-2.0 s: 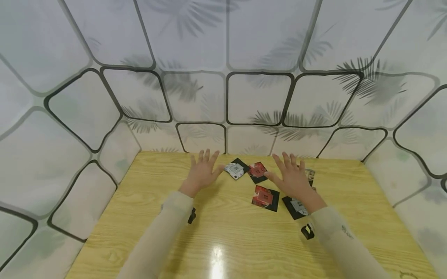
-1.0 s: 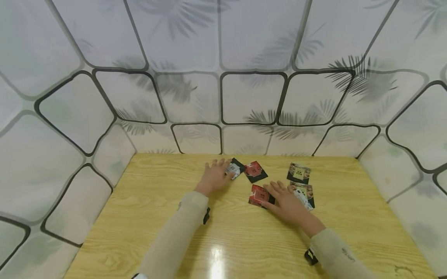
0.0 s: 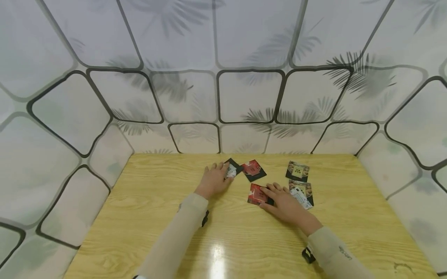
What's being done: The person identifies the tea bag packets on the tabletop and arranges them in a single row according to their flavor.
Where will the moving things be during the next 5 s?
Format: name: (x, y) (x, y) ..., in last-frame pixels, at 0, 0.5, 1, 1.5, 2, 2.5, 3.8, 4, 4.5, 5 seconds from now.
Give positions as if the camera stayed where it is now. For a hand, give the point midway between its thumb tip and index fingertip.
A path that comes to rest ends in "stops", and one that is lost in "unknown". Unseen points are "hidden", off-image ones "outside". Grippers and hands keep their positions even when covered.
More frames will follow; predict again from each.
white and black tea packet: (231, 168) (224, 173) (216, 177) (207, 184) (201, 191) (195, 197) (189, 199) (189, 200) (187, 204) (186, 204)

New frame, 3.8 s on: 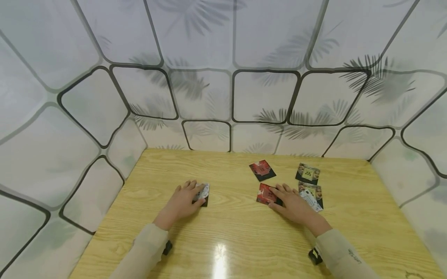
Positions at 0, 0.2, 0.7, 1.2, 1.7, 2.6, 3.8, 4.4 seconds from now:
white and black tea packet: (307, 204) (307, 204) (307, 204) (307, 204) (307, 204) (298, 208) (290, 212) (280, 215)

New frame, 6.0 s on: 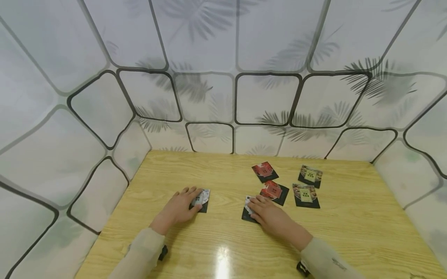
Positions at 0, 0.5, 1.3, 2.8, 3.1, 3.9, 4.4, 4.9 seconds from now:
white and black tea packet: (254, 210) (245, 208) (229, 205) (219, 201) stops
right hand: (249, 208) (241, 207) (226, 205) (215, 202) (221, 199) (266, 190) (272, 190) (274, 190)

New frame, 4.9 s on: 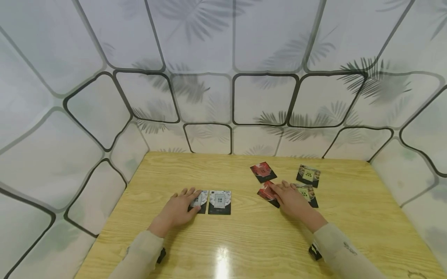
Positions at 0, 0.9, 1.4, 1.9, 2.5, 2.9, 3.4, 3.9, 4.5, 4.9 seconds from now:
red and black tea packet: (270, 194) (265, 197) (259, 200) (254, 202) (251, 204) stops
right hand: (272, 190) (265, 194) (257, 198) (251, 201) (247, 202) (246, 202) (251, 190) (258, 174) stops

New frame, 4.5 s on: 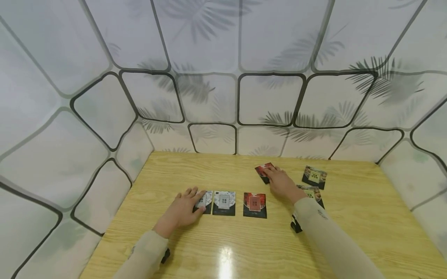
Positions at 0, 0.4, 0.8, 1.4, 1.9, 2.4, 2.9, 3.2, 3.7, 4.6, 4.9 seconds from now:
red and black tea packet: (267, 173) (270, 175) (272, 181) (276, 190) (278, 196) (278, 200) (279, 203) stops
right hand: (266, 173) (266, 174) (268, 181) (271, 190) (273, 196) (274, 201) (275, 204) (275, 205) (275, 204) (297, 193) (298, 194)

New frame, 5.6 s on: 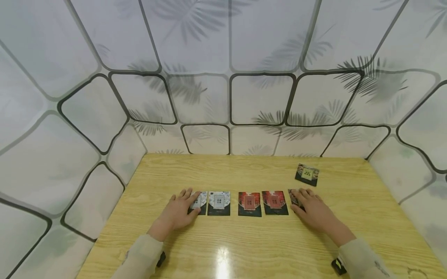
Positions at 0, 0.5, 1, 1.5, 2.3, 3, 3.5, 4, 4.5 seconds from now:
yellow-green and black tea packet: (307, 175) (307, 175) (307, 175) (307, 175) (306, 175) (307, 173) (310, 175) (313, 178) (316, 182)
right hand: (291, 198) (290, 201) (289, 202) (290, 199) (300, 176) (302, 174) (305, 177) (308, 178) (310, 182)

